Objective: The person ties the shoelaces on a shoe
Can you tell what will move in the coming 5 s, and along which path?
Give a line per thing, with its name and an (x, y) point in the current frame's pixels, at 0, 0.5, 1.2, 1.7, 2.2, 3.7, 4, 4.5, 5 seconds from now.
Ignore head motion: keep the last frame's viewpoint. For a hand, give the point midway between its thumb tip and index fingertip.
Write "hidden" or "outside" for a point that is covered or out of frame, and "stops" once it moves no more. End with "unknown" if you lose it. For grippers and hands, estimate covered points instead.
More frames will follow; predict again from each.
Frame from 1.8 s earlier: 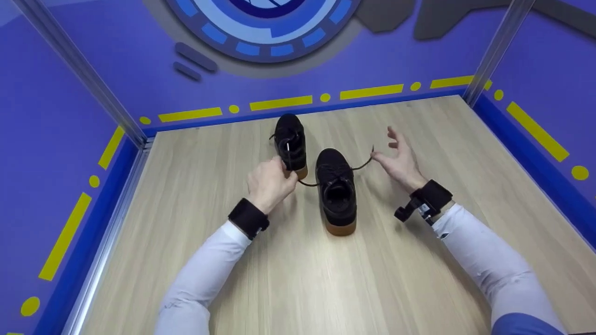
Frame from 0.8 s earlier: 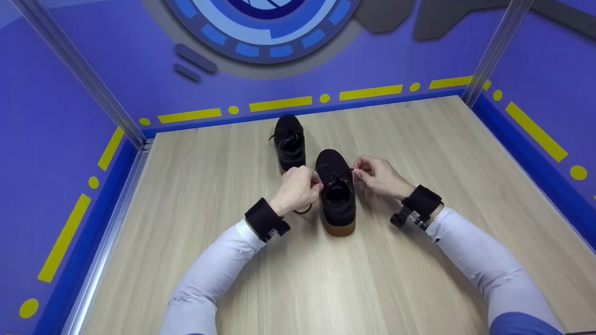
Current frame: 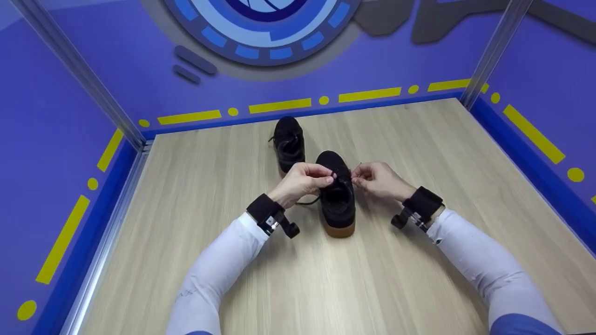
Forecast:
left hand: (338, 183) (339, 172) (342, 172) (342, 171) (343, 173) (342, 175) (342, 173) (341, 166) (339, 166)
right hand: (357, 186) (357, 188) (358, 192) (352, 173) (349, 151) (306, 163) (329, 169) (339, 172) (338, 172)

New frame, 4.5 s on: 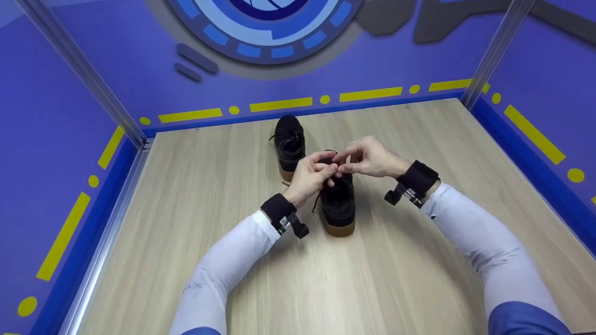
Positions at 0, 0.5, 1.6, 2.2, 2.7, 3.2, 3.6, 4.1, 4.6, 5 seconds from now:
left hand: (341, 166) (339, 165) (333, 170) (329, 173) (334, 190) (356, 187) (351, 177) (341, 170) stops
right hand: (340, 171) (339, 171) (337, 171) (338, 170) (338, 168) (339, 169) (342, 169) (340, 168) (343, 173) (338, 186)

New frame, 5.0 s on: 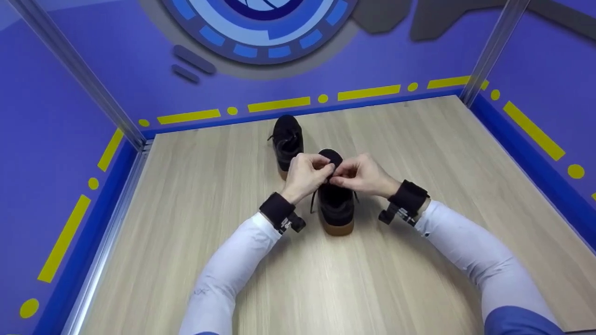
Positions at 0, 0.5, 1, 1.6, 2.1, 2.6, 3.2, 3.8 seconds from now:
left hand: (335, 168) (337, 168) (338, 171) (337, 172) (335, 170) (336, 169) (326, 175) (314, 187)
right hand: (336, 185) (340, 174) (341, 174) (340, 174) (341, 167) (339, 168) (345, 166) (352, 175)

